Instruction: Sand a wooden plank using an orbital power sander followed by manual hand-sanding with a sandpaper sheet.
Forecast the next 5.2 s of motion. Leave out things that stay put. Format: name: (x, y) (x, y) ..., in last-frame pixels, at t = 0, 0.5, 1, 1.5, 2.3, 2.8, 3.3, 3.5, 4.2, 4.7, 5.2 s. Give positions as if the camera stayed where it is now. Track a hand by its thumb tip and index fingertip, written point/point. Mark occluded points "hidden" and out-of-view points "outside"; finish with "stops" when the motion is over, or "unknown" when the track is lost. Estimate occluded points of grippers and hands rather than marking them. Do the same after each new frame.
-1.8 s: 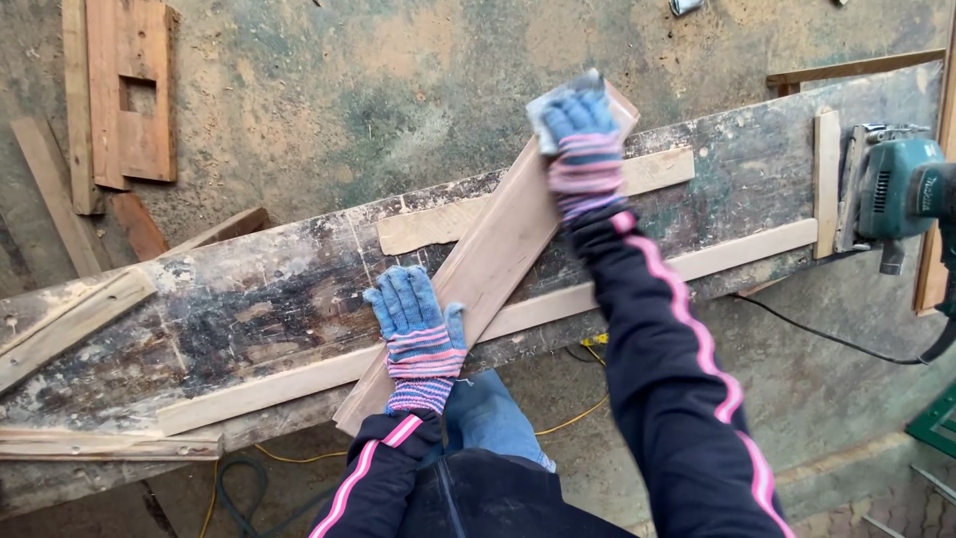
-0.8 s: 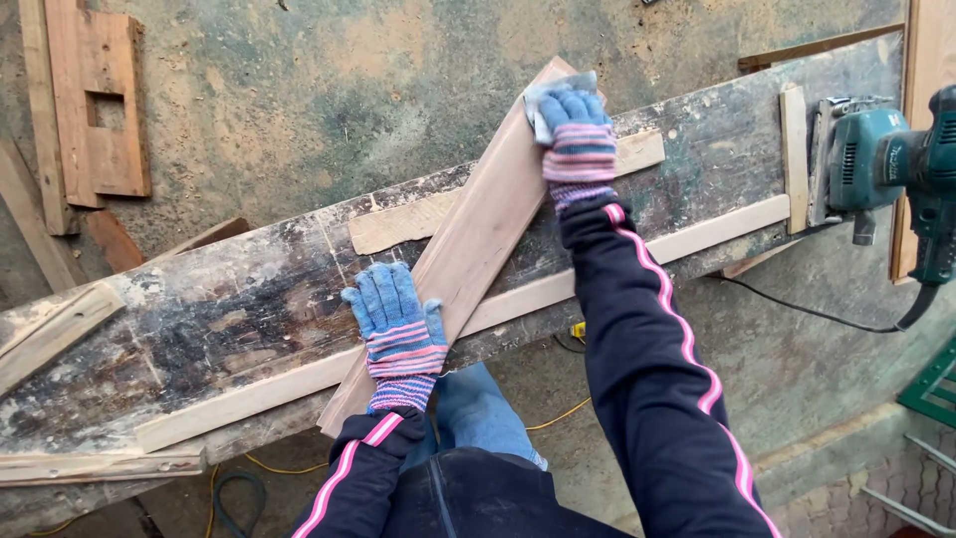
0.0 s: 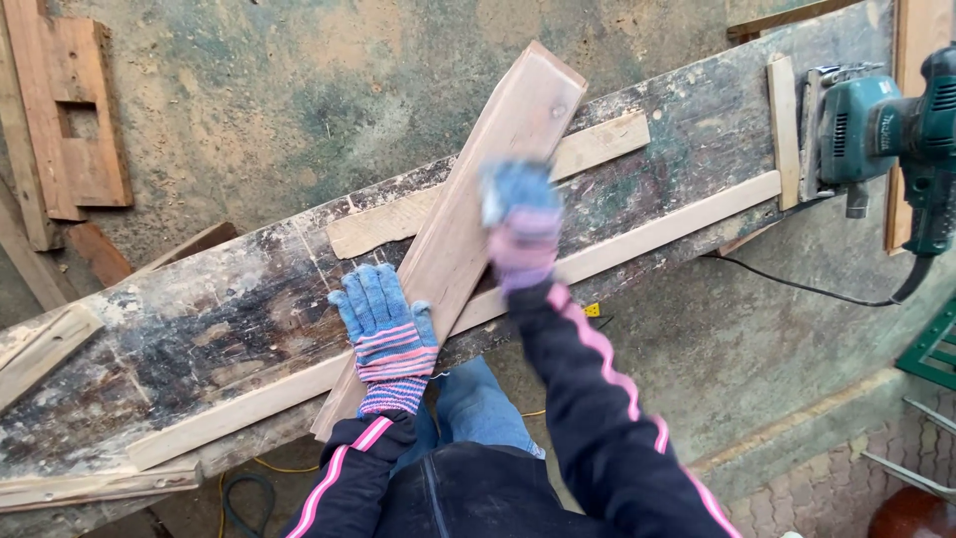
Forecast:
pale wooden plank with angled corner: (453, 244) (452, 243) (449, 243) (443, 248) (450, 231) (397, 296) (420, 313) (426, 303) (429, 295) stops
folded grey sandpaper sheet: (511, 188) (565, 82) (494, 225) (450, 288) (448, 257) (391, 339) (443, 260) (469, 235) (419, 363) (392, 337) (359, 349)
left hand: (426, 305)/(382, 267) (425, 307)/(383, 267) (424, 305)/(381, 267) (421, 300)/(377, 263) (407, 320)/(360, 283) (341, 415)/(297, 432) (354, 410)/(320, 421) (358, 403)/(322, 416) (360, 398)/(324, 411) (359, 393)/(323, 406) (354, 392)/(322, 404)
right hand: (498, 191)/(501, 170) (541, 93)/(541, 76) (477, 228)/(476, 224) (452, 292)/(445, 264) (445, 283)/(427, 257) (396, 365)/(370, 341) (443, 279)/(426, 275) (462, 260)/(446, 239) (439, 365)/(409, 354) (409, 339)/(381, 324) (374, 364)/(345, 352)

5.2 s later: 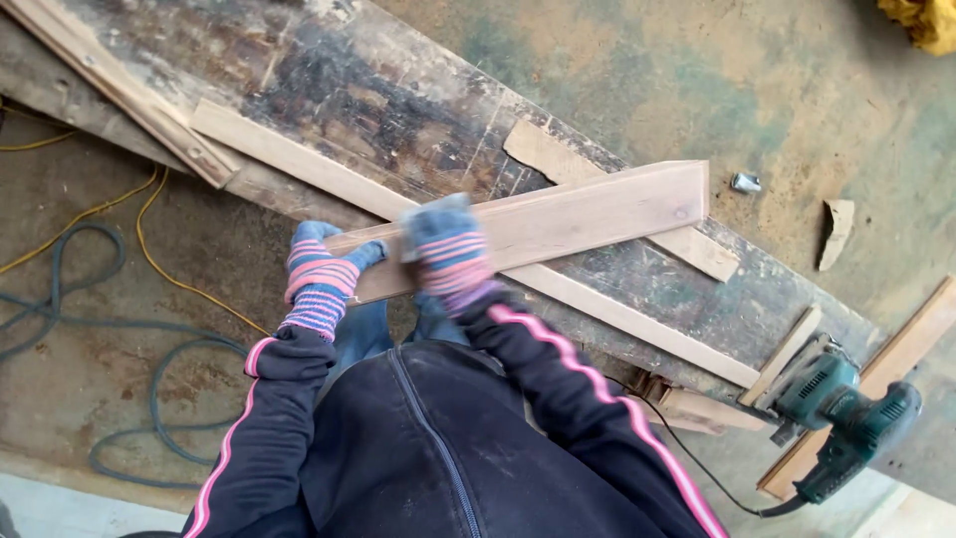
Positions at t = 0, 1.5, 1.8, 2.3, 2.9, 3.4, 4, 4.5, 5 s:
pale wooden plank with angled corner: (511, 232) (513, 222) (520, 218) (538, 218) (546, 220) (547, 216) (544, 214) (543, 218) (546, 206)
folded grey sandpaper sheet: (435, 223) (678, 207) (531, 253) (450, 273) (382, 305) (437, 284) (490, 265) (443, 276) (494, 261)
left hand: (378, 252)/(332, 238) (386, 251)/(329, 235) (389, 248)/(332, 231) (399, 243)/(347, 229) (401, 250)/(355, 231) stops
right hand: (431, 245)/(423, 214) (639, 213)/(642, 196) (539, 256)/(539, 241) (454, 290)/(445, 274) (386, 334)/(369, 307) (434, 316)/(422, 304) (483, 293)/(474, 287) (447, 313)/(439, 305) (499, 288)/(493, 272)

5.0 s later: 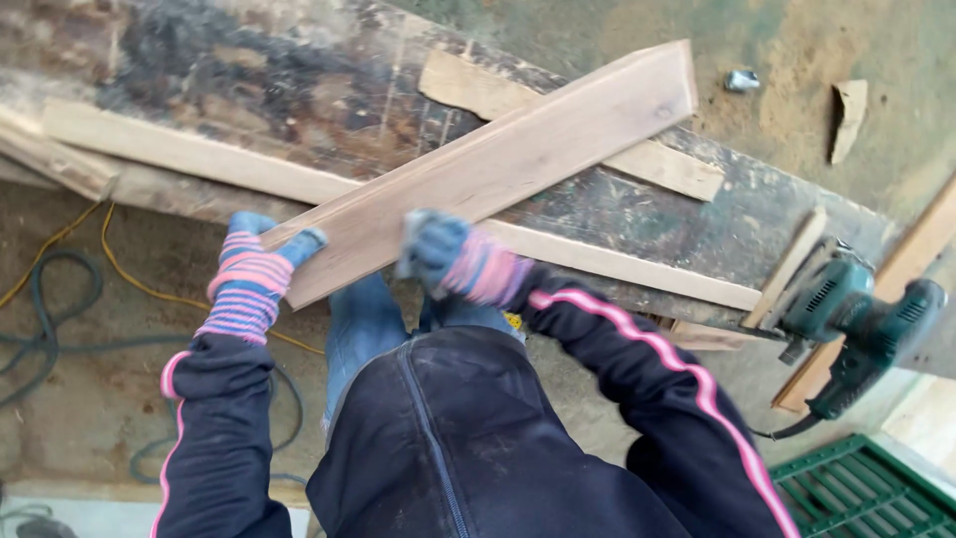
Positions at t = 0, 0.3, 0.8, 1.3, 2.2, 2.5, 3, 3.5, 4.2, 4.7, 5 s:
pale wooden plank with angled corner: (481, 172) (476, 171) (489, 167) (490, 164) (481, 189) (487, 177) (482, 181) (492, 184) (491, 182) (515, 183) (513, 189)
folded grey sandpaper sheet: (423, 244) (682, 134) (526, 180) (561, 162) (605, 154) (586, 139) (297, 192) (318, 197) (333, 214) (332, 207) (290, 193)
left hand: (323, 246)/(274, 231) (328, 239)/(267, 223) (448, 198)/(422, 139) (448, 200)/(422, 143) (448, 202)/(428, 143) (450, 241)/(456, 194) (444, 271)/(443, 208) (422, 276)/(418, 222) (377, 334)/(377, 286) (438, 241)/(443, 205) (455, 231)/(463, 202)
right hand: (433, 271)/(422, 255) (653, 155)/(649, 145) (530, 185)/(525, 170) (549, 161)/(556, 146) (587, 167)/(588, 149) (569, 167)/(559, 135) (311, 215)/(292, 199) (337, 222)/(314, 208) (342, 252)/(326, 242) (347, 247)/(318, 233) (310, 229)/(278, 209)

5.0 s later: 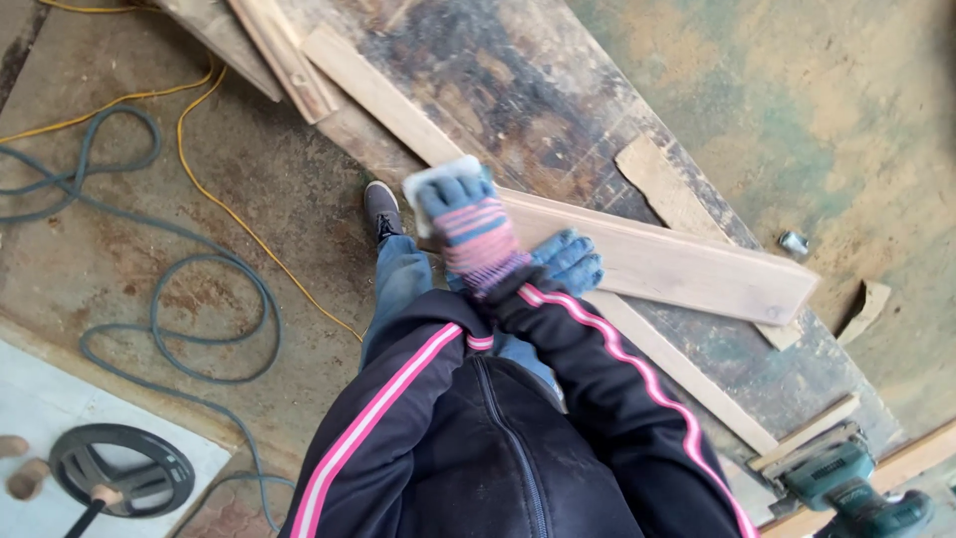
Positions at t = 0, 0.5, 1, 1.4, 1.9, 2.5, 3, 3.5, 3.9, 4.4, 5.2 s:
pale wooden plank with angled corner: (615, 254) (605, 244) (609, 245) (602, 244) (600, 240) (603, 240) (608, 239) (607, 238) (606, 239) (606, 239) (613, 248)
folded grey sandpaper sheet: (442, 191) (702, 233) (800, 251) (727, 236) (700, 229) (734, 278) (776, 249) (657, 273) (725, 296) (721, 298) (531, 251)
left hand: (545, 270)/(561, 246) (558, 303)/(581, 257) (556, 293)/(588, 219) (557, 291)/(587, 216) (557, 289)/(586, 213) (565, 286)/(593, 213) (566, 284)/(596, 218) (561, 282)/(588, 215) (557, 285)/(588, 216) (554, 285)/(588, 216) (540, 153)/(517, 151)
right hand: (445, 229)/(427, 201) (682, 246)/(674, 223) (773, 256)/(778, 243) (695, 244)/(711, 218) (676, 238)/(686, 218) (706, 280)/(713, 253) (757, 261)/(785, 239) (662, 277)/(676, 257) (692, 294)/(709, 277) (704, 286)/(704, 273) (518, 290)/(514, 275)

